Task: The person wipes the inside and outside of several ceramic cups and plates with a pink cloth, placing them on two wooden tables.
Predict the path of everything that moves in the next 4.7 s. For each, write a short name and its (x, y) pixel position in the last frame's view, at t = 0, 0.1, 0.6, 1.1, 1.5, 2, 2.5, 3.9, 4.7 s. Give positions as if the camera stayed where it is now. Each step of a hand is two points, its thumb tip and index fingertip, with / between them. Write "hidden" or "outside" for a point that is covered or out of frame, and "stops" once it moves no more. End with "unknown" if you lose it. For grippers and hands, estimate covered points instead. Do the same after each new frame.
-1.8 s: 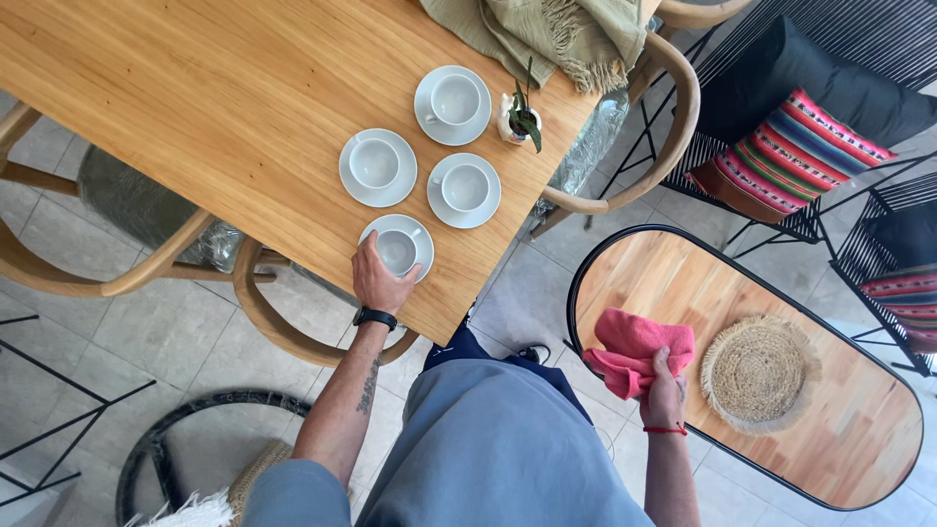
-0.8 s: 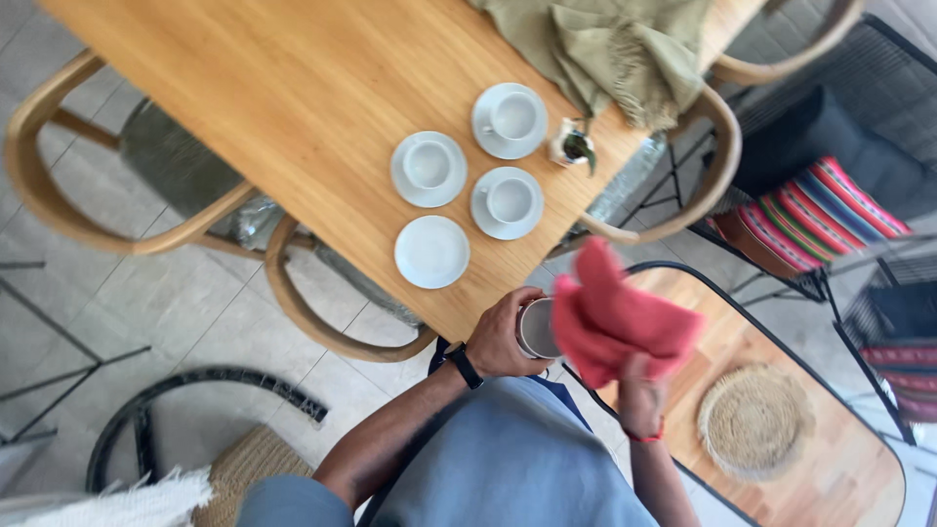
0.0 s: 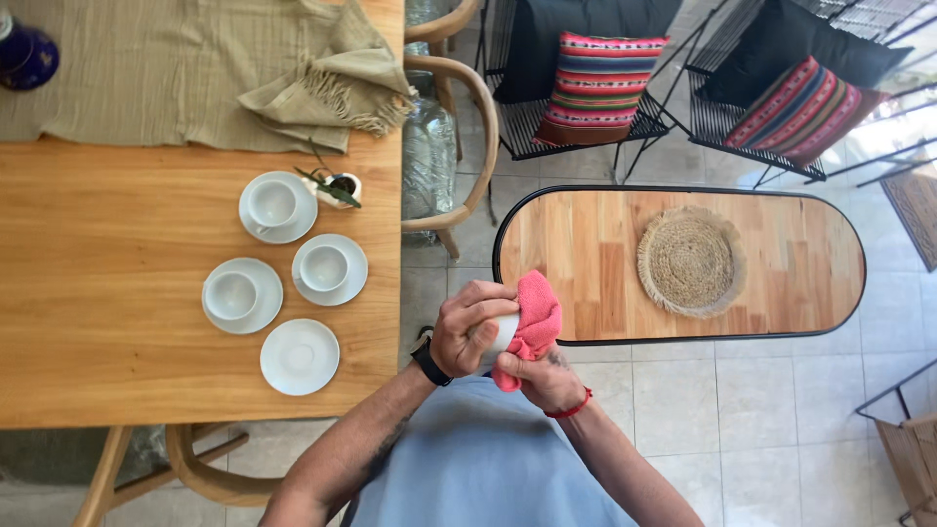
white ceramic cup: (498, 337) (505, 335) (436, 371) (384, 364) (275, 375) (214, 372) (213, 364) stops
white ceramic saucer: (300, 357) (300, 357) (300, 357) (300, 357) (300, 357) (300, 357) (300, 357) (322, 357) (440, 339)
pink cloth: (533, 322) (535, 323) (476, 356) (515, 313) (515, 347) (500, 366) (505, 357) (529, 336) (473, 297)
left hand: (491, 321)/(518, 304) (497, 318)/(525, 302) (465, 392)/(459, 322) (418, 395)/(370, 326) (320, 376)/(247, 359) (259, 365)/(183, 363) (251, 358)/(183, 355) (308, 383)/(307, 387) (418, 340)/(432, 310)
right hand: (493, 362)/(495, 338) (489, 359)/(492, 336) (466, 387)/(474, 378) (502, 343)/(520, 335) (510, 331)/(537, 355) (506, 350)/(475, 342) (514, 338)/(488, 336) (531, 308)/(528, 315) (443, 313)/(451, 300)

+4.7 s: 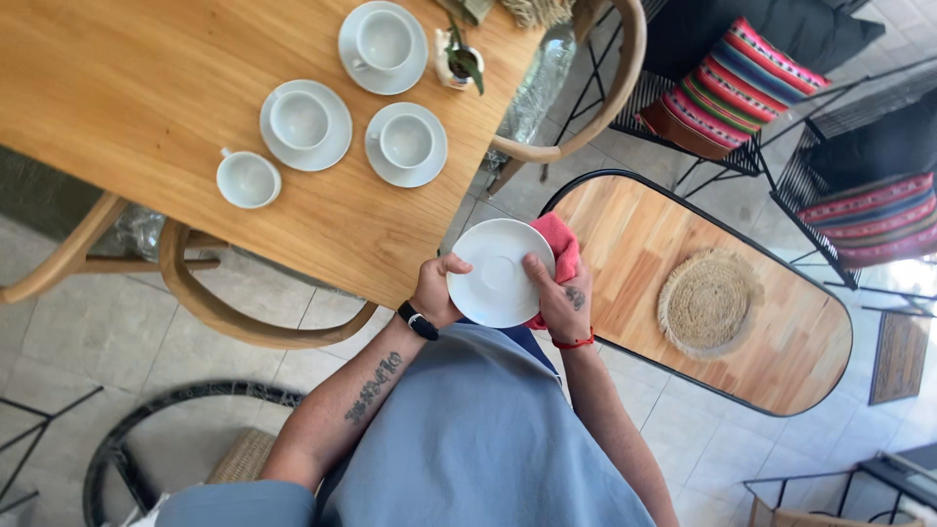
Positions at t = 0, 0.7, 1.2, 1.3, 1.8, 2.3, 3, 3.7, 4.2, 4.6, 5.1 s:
white ceramic saucer: (501, 272) (549, 247) (558, 265) (560, 273) (592, 255) (597, 258) (600, 270) (636, 276) (662, 281) (628, 276) (653, 287)
pink cloth: (558, 249) (590, 270) (598, 288) (600, 281) (591, 283) (627, 276) (653, 296) (688, 314) (663, 323) (662, 323) (671, 325)
left hand: (478, 263)/(500, 240) (524, 226)/(579, 246) (530, 235)/(576, 230) (539, 236)/(583, 236) (578, 211)/(623, 258) (592, 220)/(643, 219) (594, 234)/(635, 237) (621, 262)/(659, 270) (638, 269)/(665, 278) (593, 263)/(618, 272) (681, 249)/(685, 269)
right hand: (521, 250)/(531, 240) (526, 311)/(545, 268) (513, 345)/(578, 272) (526, 331)/(586, 260) (544, 356)/(551, 279) (573, 327)/(616, 267) (599, 326)/(639, 272) (624, 351)/(646, 284) (623, 380)/(643, 303) (613, 377)/(645, 304) (611, 350)/(664, 313)

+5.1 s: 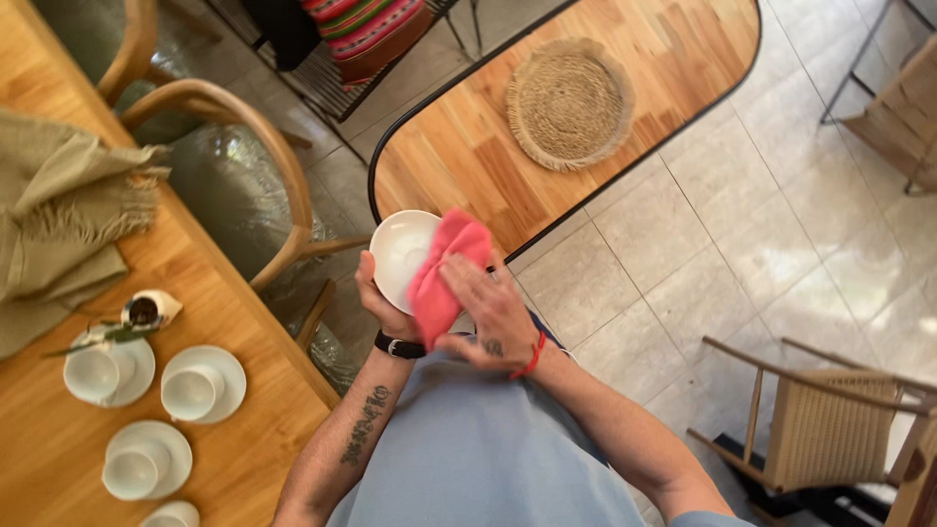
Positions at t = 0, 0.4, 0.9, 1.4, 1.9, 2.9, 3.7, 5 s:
white ceramic saucer: (413, 261) (484, 221) (556, 158) (588, 125) (579, 99) (548, 90) (536, 74) (536, 74)
pink cloth: (448, 274) (506, 244) (589, 178) (660, 177) (611, 159) (573, 156) (562, 192) (452, 258)
left hand: (372, 232)/(413, 219) (464, 207)/(494, 190) (532, 153)/(540, 141) (556, 134)/(555, 116) (536, 131)/(524, 137) (539, 260)/(528, 267) (512, 259)/(497, 259) (193, 451)/(160, 522)
right hand: (429, 356)/(435, 273) (477, 314)/(483, 232) (608, 200)/(601, 201) (630, 153)/(612, 149) (593, 131)/(590, 136) (563, 115)/(568, 132) (552, 173)/(556, 172) (471, 259)/(470, 248)

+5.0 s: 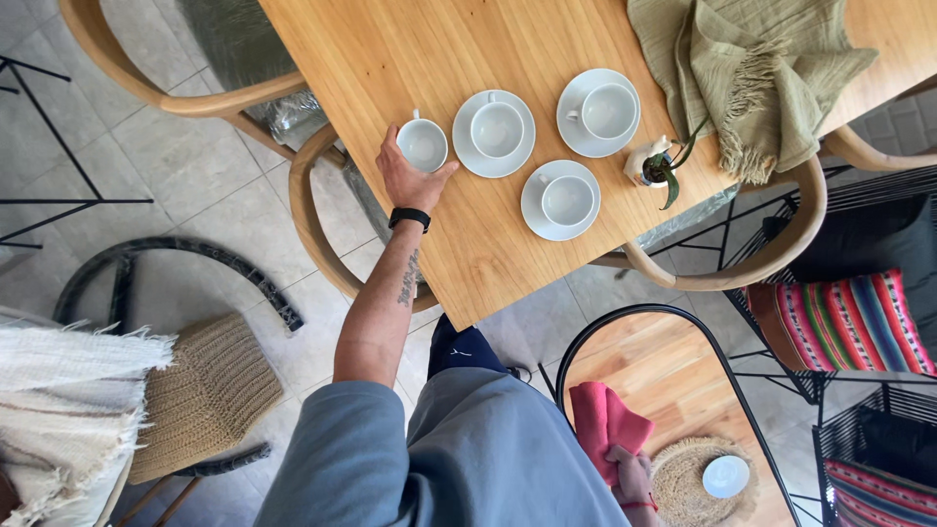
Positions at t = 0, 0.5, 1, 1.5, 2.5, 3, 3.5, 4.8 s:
white ceramic cup: (420, 146) (492, 238) (635, 357) (699, 488) outside outside outside outside
pink cloth: (605, 426) (648, 381) (630, 355) (655, 434) (637, 468) (614, 472) (736, 457) (750, 490)
left hand: (457, 164)/(391, 124) (501, 265)/(474, 197) (616, 394)/(616, 304) (640, 514)/(700, 429) outside/(728, 468) (651, 486)/(644, 463) (731, 502)/(701, 473) (682, 469)/(670, 461)
right hand: (607, 452)/(615, 448) (631, 406)/(641, 395) (652, 399)/(646, 381) (663, 416)/(682, 393) (697, 447)/(686, 422) (699, 454)/(681, 433) (726, 483)/(724, 438) (764, 491)/(770, 471)

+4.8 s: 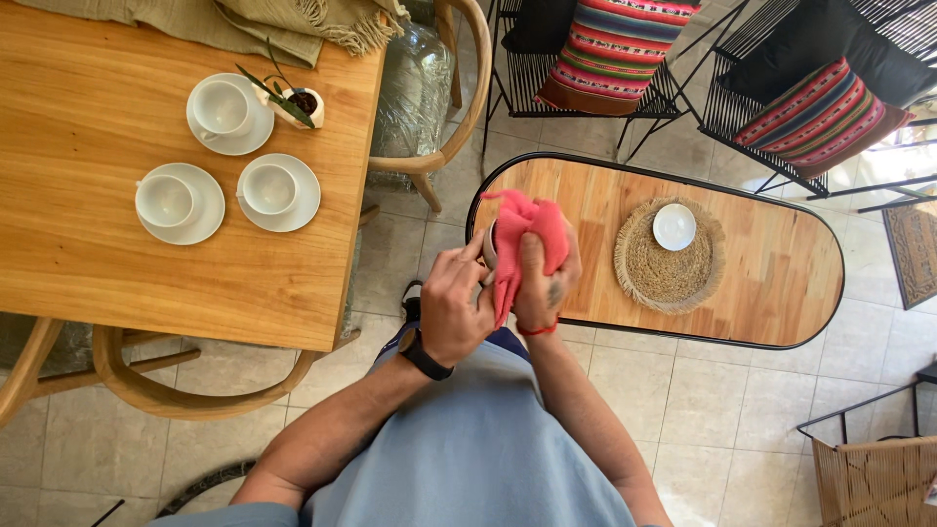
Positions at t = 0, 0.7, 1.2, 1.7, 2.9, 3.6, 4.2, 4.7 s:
white ceramic cup: (501, 249) (528, 280) (537, 275) (537, 245) (580, 311) (590, 345) (683, 309) (738, 317)
pink cloth: (527, 244) (560, 266) (568, 265) (559, 245) (544, 340) (578, 353) (598, 353) (682, 329)
left hand: (498, 279)/(485, 283) (504, 281)/(496, 286) (504, 281)/(507, 290) (518, 276)/(503, 276) (551, 334)/(540, 329) (571, 357)/(556, 347) (652, 328)/(640, 324) (710, 324)/(701, 320)
right hand: (525, 236)/(532, 217) (590, 249)/(546, 228) (612, 228)/(553, 211) (579, 263)/(543, 222) (549, 307)/(551, 300) (589, 340)/(589, 315) (611, 320)/(601, 320) (680, 321)/(682, 314)

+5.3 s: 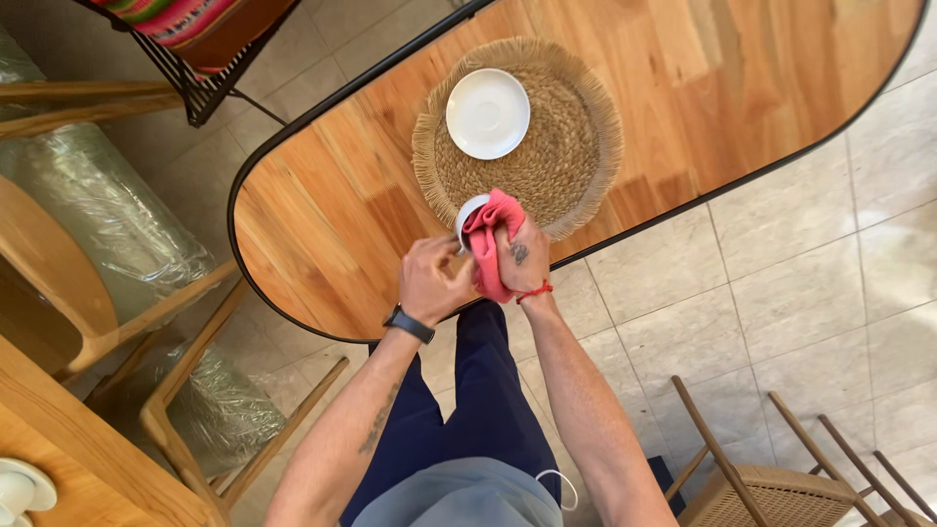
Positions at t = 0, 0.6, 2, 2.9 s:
white ceramic cup: (474, 221) (468, 148) (482, 137) (487, 127)
pink cloth: (495, 240) (530, 223) (520, 299) (529, 329)
left hand: (470, 256)/(462, 250) (445, 160)/(440, 171) (462, 140)/(455, 154) (451, 171)/(446, 181)
right hand: (491, 216)/(493, 222) (531, 217)/(525, 217) (529, 284)/(525, 286) (530, 314)/(530, 312)

